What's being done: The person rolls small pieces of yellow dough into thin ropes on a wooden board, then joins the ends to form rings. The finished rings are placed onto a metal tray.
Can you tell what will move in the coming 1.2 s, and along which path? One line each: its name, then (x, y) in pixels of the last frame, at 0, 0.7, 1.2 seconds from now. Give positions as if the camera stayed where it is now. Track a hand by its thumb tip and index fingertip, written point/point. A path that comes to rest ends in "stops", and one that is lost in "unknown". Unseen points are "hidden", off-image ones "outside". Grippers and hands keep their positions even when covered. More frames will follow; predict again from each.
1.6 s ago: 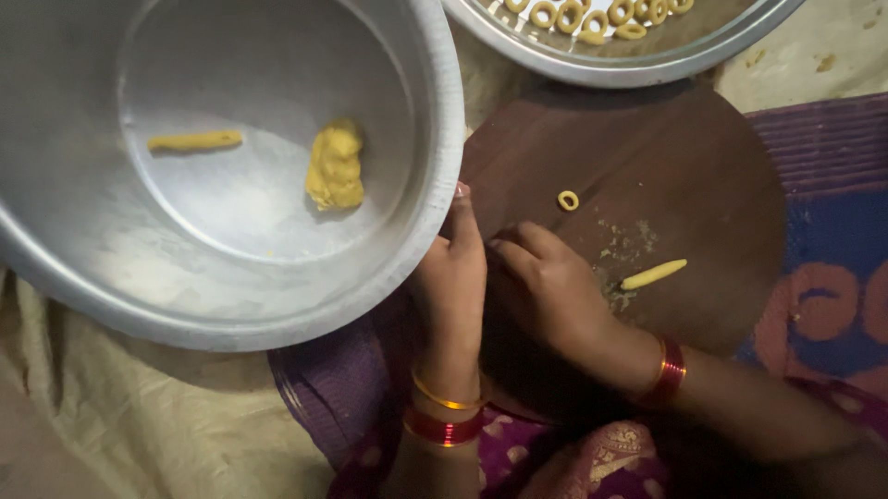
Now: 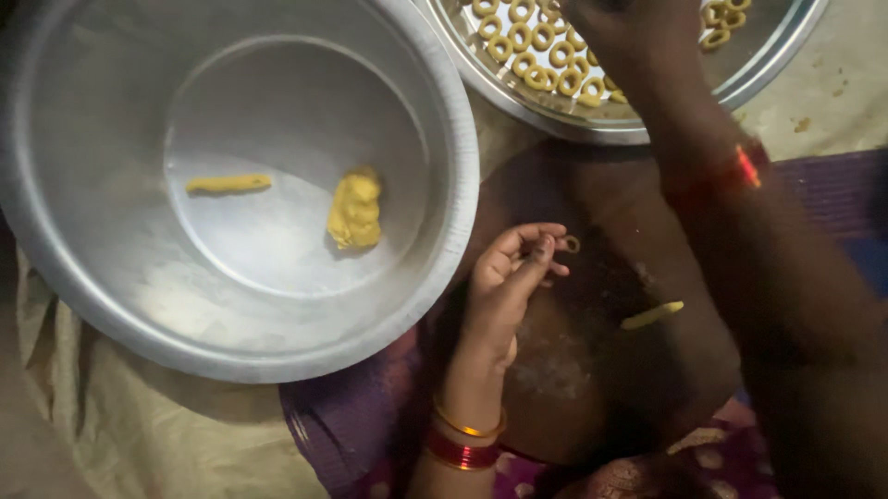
small yellow dough ring: (570, 245) (570, 245) (588, 256)
left hand: (551, 241)/(564, 229) (508, 225)/(523, 218) (517, 234)/(519, 229)

